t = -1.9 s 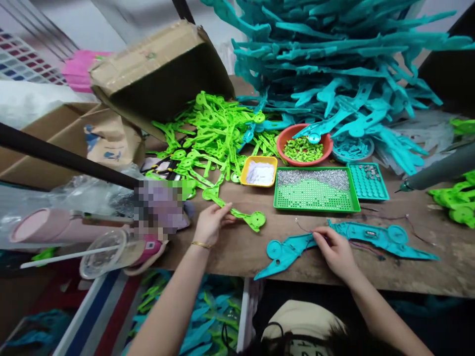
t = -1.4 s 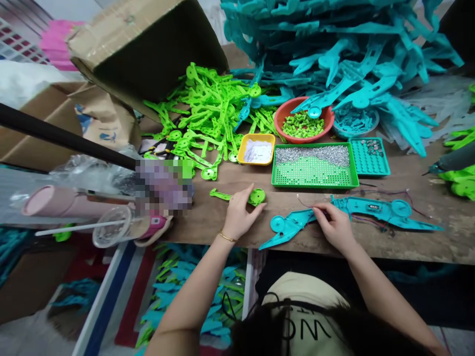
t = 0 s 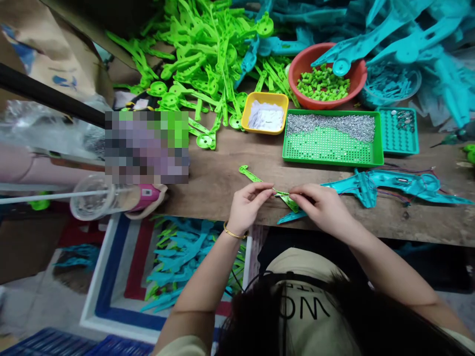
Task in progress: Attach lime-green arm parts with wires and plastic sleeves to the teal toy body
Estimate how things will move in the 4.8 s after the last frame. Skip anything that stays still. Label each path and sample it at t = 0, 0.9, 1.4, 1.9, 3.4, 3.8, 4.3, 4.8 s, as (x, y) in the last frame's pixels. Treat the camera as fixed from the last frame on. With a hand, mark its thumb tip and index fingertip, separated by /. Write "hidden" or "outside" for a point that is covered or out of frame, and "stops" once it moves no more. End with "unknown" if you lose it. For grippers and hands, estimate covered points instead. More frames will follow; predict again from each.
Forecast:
thin wire with LED: (286, 193) (266, 184) (266, 188) (264, 188) (272, 188) (272, 189) (273, 189) (275, 190)
left hand: (271, 191)/(271, 185) (250, 178)/(253, 180) (253, 180)/(256, 182) (250, 178)/(253, 184) (264, 196)/(273, 184) (266, 196)/(273, 184) (267, 185)/(270, 186) (271, 185)/(269, 187)
right hand: (291, 195)/(286, 197) (274, 191)/(276, 191) (274, 198)/(275, 197) (273, 199)/(272, 198) (273, 185)/(273, 191) (275, 186)/(276, 189) (277, 190)/(279, 190) (279, 191)/(281, 193)

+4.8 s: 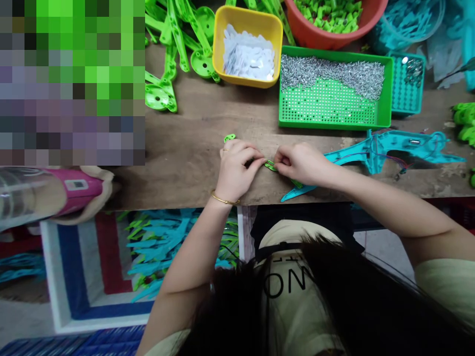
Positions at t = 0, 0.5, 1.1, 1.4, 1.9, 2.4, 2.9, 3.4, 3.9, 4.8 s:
lime-green arm half: (267, 164) (268, 164) (267, 165) (260, 162) (261, 162) (260, 158) stops
thin wire with LED: (271, 164) (271, 164) (269, 165) (266, 166) (271, 168) (283, 166) (286, 167) (292, 168) (295, 171) (302, 169)
left hand: (266, 158)/(263, 161) (266, 157)/(264, 160) (264, 158)/(263, 157) (262, 159)/(254, 135) (263, 160)/(264, 149) (276, 178)/(287, 168) (286, 175)/(293, 169) (288, 170)/(296, 170) (290, 170)/(300, 167) (305, 178)/(304, 169)
right hand: (276, 165)/(277, 167) (275, 163)/(276, 164) (272, 166)/(275, 167) (273, 167)/(275, 164) (288, 180)/(283, 177) (301, 163)/(302, 165) (307, 160)/(306, 163) (308, 170)/(306, 172) (313, 173)/(309, 174) (320, 166)/(318, 169)

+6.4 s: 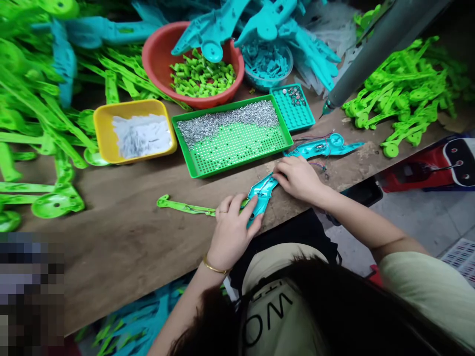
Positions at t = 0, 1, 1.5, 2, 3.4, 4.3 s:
translucent plastic blade sleeve: hidden hidden (347, 61) (311, 173) (211, 218) (205, 226)
left hand: (259, 214)/(257, 198) (257, 210)/(258, 195) (256, 209)/(258, 194) (164, 219)/(160, 208) (179, 206)/(168, 200) (45, 235)/(100, 221)
right hand: (274, 174)/(276, 175) (334, 116)/(314, 122) (328, 88)/(337, 78) (308, 206)/(299, 185) (237, 217)/(236, 201) (232, 218)/(228, 195)

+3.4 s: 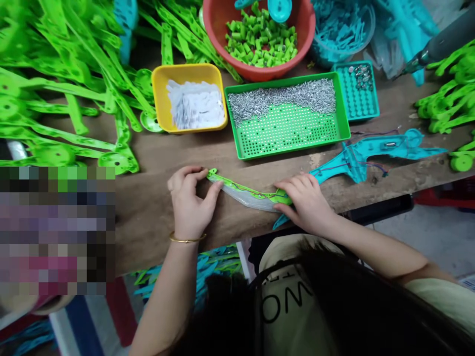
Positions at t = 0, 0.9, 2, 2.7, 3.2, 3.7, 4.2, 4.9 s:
lime-green arm half: (249, 191) (254, 198) (248, 194) (249, 196) (240, 198) (236, 199) (234, 206) (233, 211)
translucent plastic blade sleeve: (249, 200) (249, 208) (248, 201) (248, 204) (243, 208) (241, 209) (243, 218) (237, 221)
lime-green arm cover half: hidden (124, 175) (248, 189) (249, 192) (239, 194) (235, 195) (233, 203) (233, 208)
left hand: (220, 182)/(209, 174) (115, 190)/(154, 184) (206, 177)/(208, 173) (213, 176)/(203, 178) (224, 189)/(209, 181) (220, 188)/(207, 182) (232, 199)/(204, 188) (201, 207)/(190, 199)
right hand: (274, 204)/(274, 187) (276, 206)/(274, 181) (277, 208)/(272, 191) (273, 208)/(270, 194) (252, 208)/(267, 196) (250, 204)/(263, 198) (242, 206)/(250, 208) (256, 221)/(258, 209)

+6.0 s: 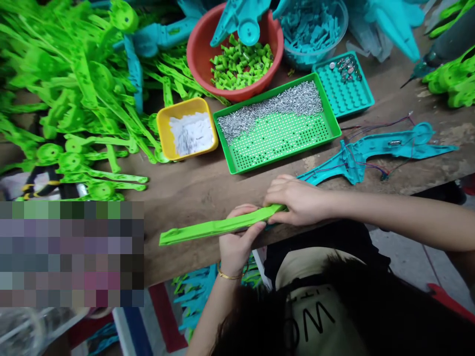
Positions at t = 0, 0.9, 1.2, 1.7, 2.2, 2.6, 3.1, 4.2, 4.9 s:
lime-green arm half: (221, 230) (231, 201) hidden hidden hidden hidden hidden hidden (278, 188)
translucent plastic blade sleeve: hidden (231, 216) (208, 215) (224, 207) (222, 196) (224, 192) (223, 195) hidden hidden
lime-green arm cover half: (221, 225) (227, 202) (224, 208) (238, 204) (237, 195) (239, 193) (238, 193) hidden hidden
right hand: (268, 221)/(269, 211) (255, 194)/(267, 188) (254, 187)/(264, 190) (291, 197)/(285, 193) stops

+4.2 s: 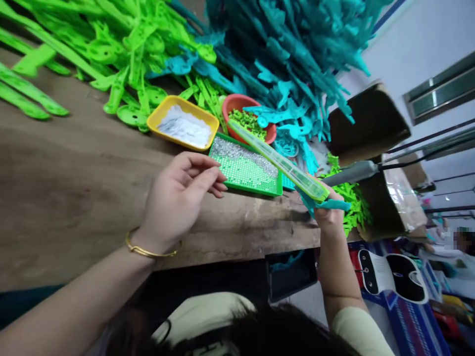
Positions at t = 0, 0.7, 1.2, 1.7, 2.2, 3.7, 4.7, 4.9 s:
teal toy body: hidden (333, 240) (278, 227) (295, 232) stops
translucent plastic blade sleeve: hidden (296, 191) (204, 225) (238, 235) hidden hidden hidden hidden
lime-green arm cover half: hidden (297, 183) (211, 220) (241, 231) hidden hidden hidden hidden
lime-green arm half: hidden hidden hidden hidden (325, 200) (309, 220) (322, 217) (333, 217)
red and blue wire with LED: (303, 203) (303, 203) (303, 203) (302, 210) (350, 260) (307, 259) (329, 257) (344, 230)
left hand: (218, 170)/(216, 167) (202, 123)/(211, 152) unknown

